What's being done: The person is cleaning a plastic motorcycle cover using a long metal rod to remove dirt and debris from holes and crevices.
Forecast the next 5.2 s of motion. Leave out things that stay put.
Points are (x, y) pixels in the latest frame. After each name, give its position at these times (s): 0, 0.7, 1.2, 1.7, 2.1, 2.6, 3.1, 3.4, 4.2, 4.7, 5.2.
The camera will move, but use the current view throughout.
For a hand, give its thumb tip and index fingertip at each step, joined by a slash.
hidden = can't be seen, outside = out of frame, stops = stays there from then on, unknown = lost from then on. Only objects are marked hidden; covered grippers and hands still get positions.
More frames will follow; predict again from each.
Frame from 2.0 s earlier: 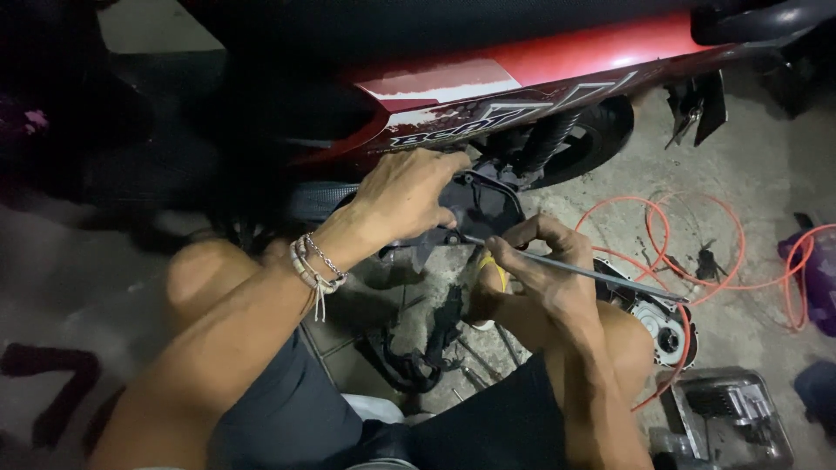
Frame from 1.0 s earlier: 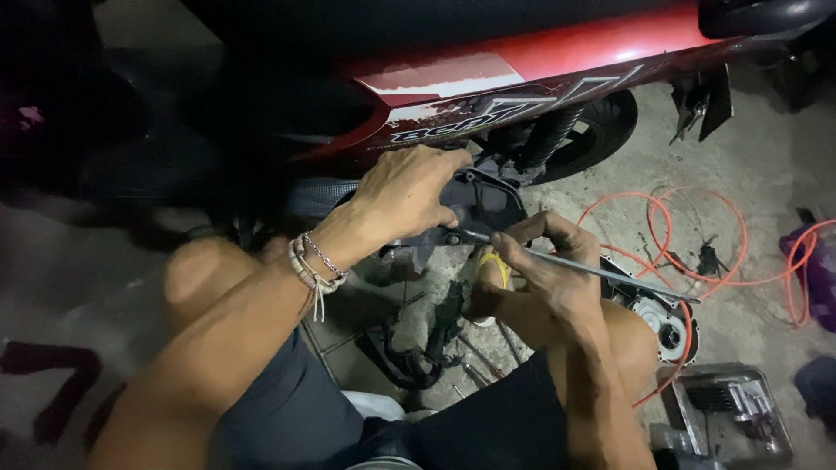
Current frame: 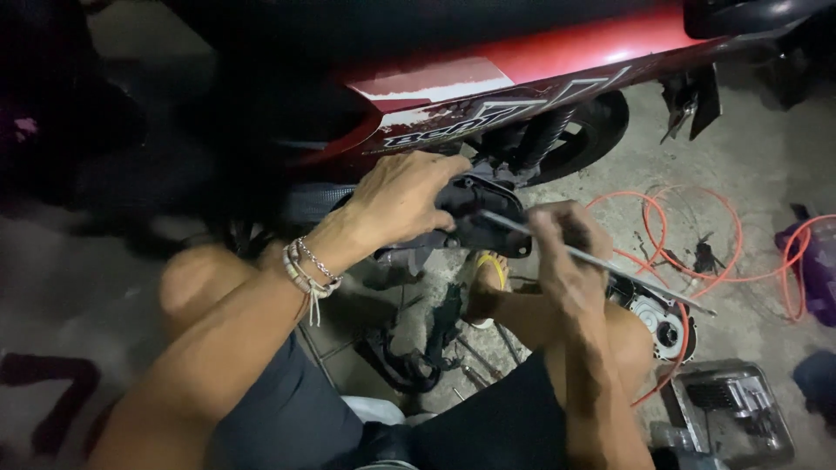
black plastic motorcycle cover: (465, 213) (476, 199) (478, 202) (473, 187) (508, 117) (482, 146) (470, 198) (473, 191) (462, 199) stops
long metal rod: (596, 261) (605, 270) (600, 269) (628, 273) (623, 270) (618, 279) (594, 305) (621, 294) (585, 241) (601, 235) (598, 248)
left hand: (450, 226)/(463, 168) (475, 219)/(482, 155) (477, 224)/(490, 143) (472, 259)/(463, 250) (518, 198)/(497, 135) (467, 111)/(461, 117) (454, 135)/(479, 131) (455, 140)/(478, 149) (476, 137)/(489, 143) (466, 154)/(481, 162) (450, 147)/(470, 153)
right hand: (522, 213)/(516, 219) (535, 202)/(537, 208) (531, 207)/(535, 210) (568, 204)/(561, 204) (554, 190)/(549, 188) (636, 215)/(597, 184) (545, 250)/(555, 223) (525, 238)/(517, 220) (483, 220)/(499, 212) (497, 218)/(511, 208) (492, 222)/(509, 212)

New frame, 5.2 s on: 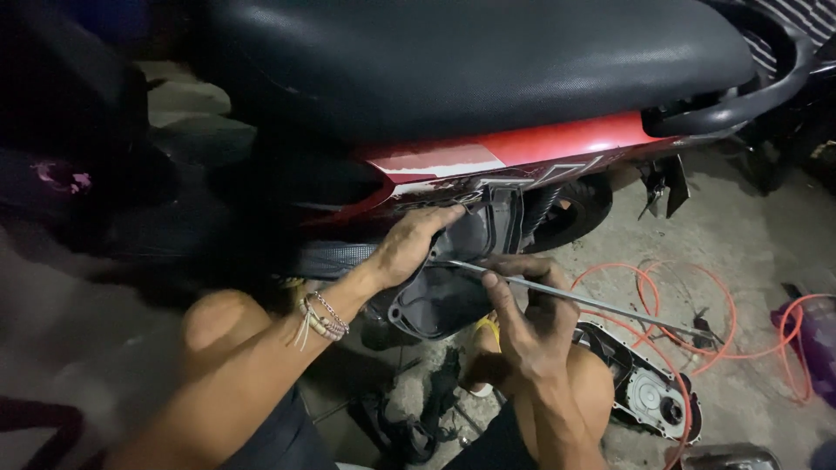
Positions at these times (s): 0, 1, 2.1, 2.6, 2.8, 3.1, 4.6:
black plastic motorcycle cover: (461, 258) (460, 263) (451, 278) (453, 282) (451, 284) (452, 283) (455, 308)
long metal rod: (579, 299) (568, 308) (553, 317) (535, 326) (532, 330) (532, 333) (559, 345)
left hand: (453, 212)/(470, 217) (456, 216)/(469, 218) (472, 236)/(468, 240) (469, 241)/(474, 243) (470, 242)/(477, 243) (476, 244)/(474, 256) (476, 257)/(491, 258)
right hand: (488, 274)/(502, 266) (474, 277)/(484, 267) (455, 296)/(466, 285) (442, 300)/(450, 292) (442, 306)/(446, 298) (437, 309)/(441, 296) (505, 323)/(485, 320)

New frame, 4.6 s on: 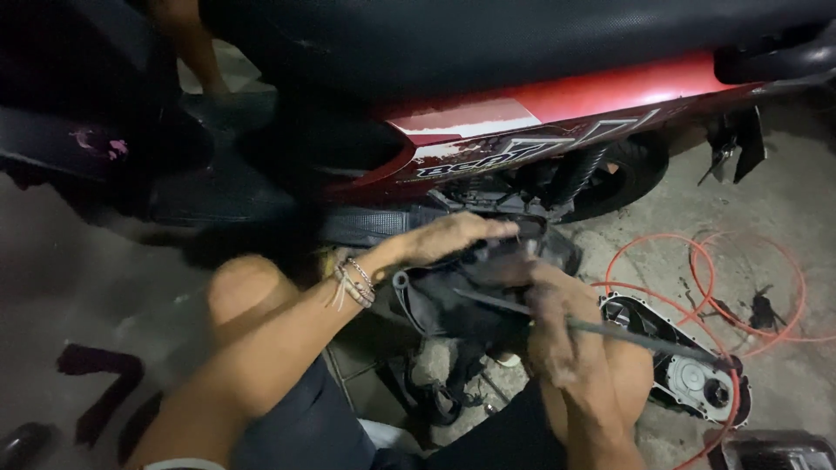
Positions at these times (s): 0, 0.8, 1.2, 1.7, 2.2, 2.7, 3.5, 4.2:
black plastic motorcycle cover: (477, 281) (477, 173) (489, 155) (508, 152) (510, 151) (504, 153) (492, 143) (495, 139)
long metal rod: (588, 328) (592, 289) (574, 298) (605, 284) (582, 265) (579, 264) (585, 267) (589, 267)
left hand: (501, 227)/(519, 228) (400, 198)/(427, 176) (426, 174)/(450, 157) (486, 217)/(481, 163) (517, 210)/(468, 234) (524, 217)/(479, 159) (530, 209)/(519, 190) (543, 201)/(491, 226)
right hand: (526, 301)/(506, 296) (574, 247)/(560, 220) (522, 231)/(521, 216) (563, 210)/(563, 196) (538, 207)/(557, 192) stops

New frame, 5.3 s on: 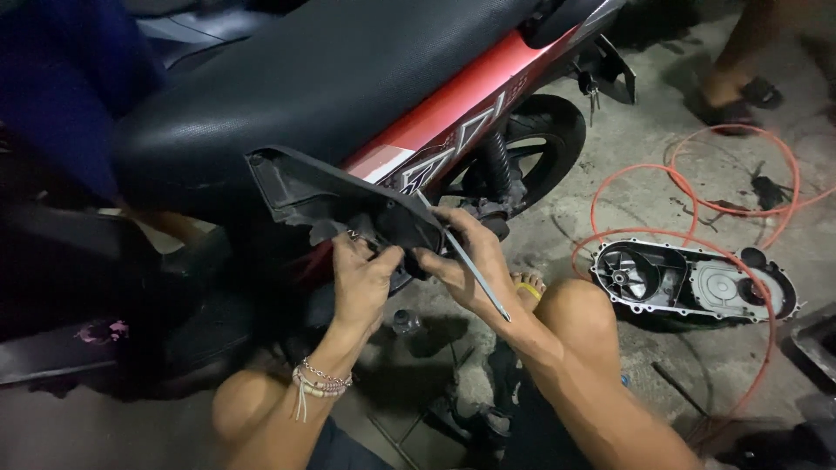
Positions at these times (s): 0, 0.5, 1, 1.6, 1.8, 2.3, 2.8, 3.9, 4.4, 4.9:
black plastic motorcycle cover: (350, 205) (329, 196) (325, 189) (327, 185) (325, 186) (327, 191) (328, 188) (325, 155) (343, 154) (348, 157)
long metal rod: (462, 255) (489, 246) (466, 257) (474, 256) (471, 257) (468, 262) (467, 259) (498, 249) (511, 272) (495, 295)
left hand: (410, 235)/(385, 220) (377, 238)/(342, 212) (380, 228)/(342, 207) (382, 227)/(354, 209) (388, 235)/(349, 210) (395, 243)/(356, 203) (396, 242)/(353, 203) (379, 228)/(345, 174) (371, 233)/(362, 180) (372, 237)/(367, 193)
right hand: (419, 248)/(429, 213) (459, 199)/(442, 185) (417, 224)/(415, 205) (419, 222)/(421, 204) (421, 221)/(419, 205) (420, 223)/(419, 205) (417, 223)/(420, 208) (451, 215)/(461, 190) (451, 246)/(452, 231) (424, 262)/(427, 257)

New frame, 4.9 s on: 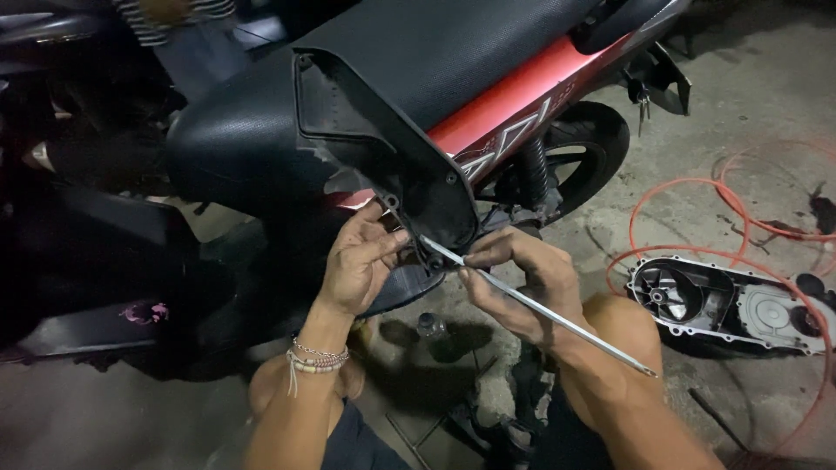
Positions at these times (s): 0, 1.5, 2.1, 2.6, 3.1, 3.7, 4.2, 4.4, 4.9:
black plastic motorcycle cover: (389, 157) (393, 156) (392, 155) (409, 157) (406, 165) (400, 166) (426, 170) (435, 174) (421, 166)
long metal rod: (536, 305) (539, 305) (535, 302) (509, 318) (512, 315) (553, 254) (532, 251) (528, 257) (531, 258)
left hand: (407, 237)/(405, 193) (423, 229)/(413, 198) (422, 229)/(413, 195) (435, 231)/(426, 206) (430, 224)/(420, 226) (429, 229)/(420, 212) (454, 236)/(442, 226) (455, 238)/(443, 233) (440, 241)/(428, 236)
right hand: (463, 266)/(466, 262) (468, 262)/(471, 258) (465, 264)/(463, 258) (453, 279)/(458, 275) (452, 269)/(452, 271) (499, 205)/(505, 197) (472, 225)/(498, 206) (471, 228)/(492, 212) (475, 225)/(491, 204)

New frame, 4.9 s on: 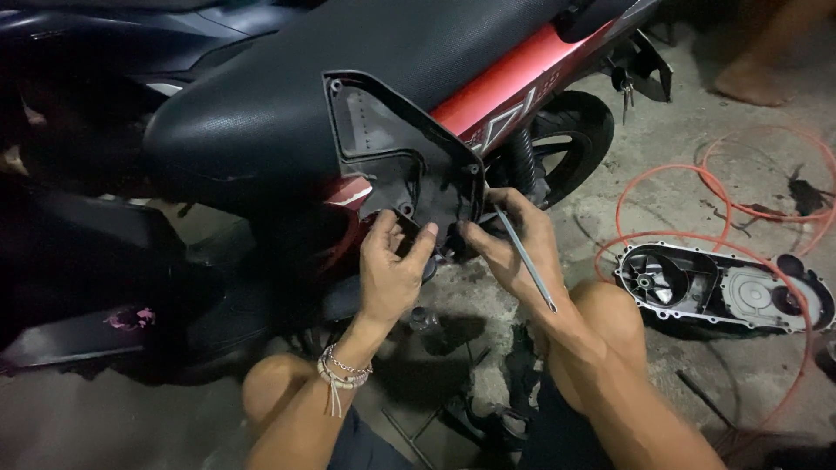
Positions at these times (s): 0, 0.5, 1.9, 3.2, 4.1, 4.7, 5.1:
long metal rod: (520, 248) (515, 249) (502, 252) (512, 255) (520, 252) (494, 246) (491, 232)
left hand: (430, 234)/(417, 230) (455, 236)/(421, 201) (444, 234)/(396, 209) (429, 243)/(400, 207) (432, 240)/(419, 211) (446, 242)/(401, 208) (422, 251)/(411, 218)
right hand: (463, 217)/(479, 196) (462, 227)/(478, 201) (456, 219)/(464, 209) (454, 235)/(455, 210) (467, 215)/(461, 205) (466, 201)/(469, 192) (447, 201)/(459, 193)

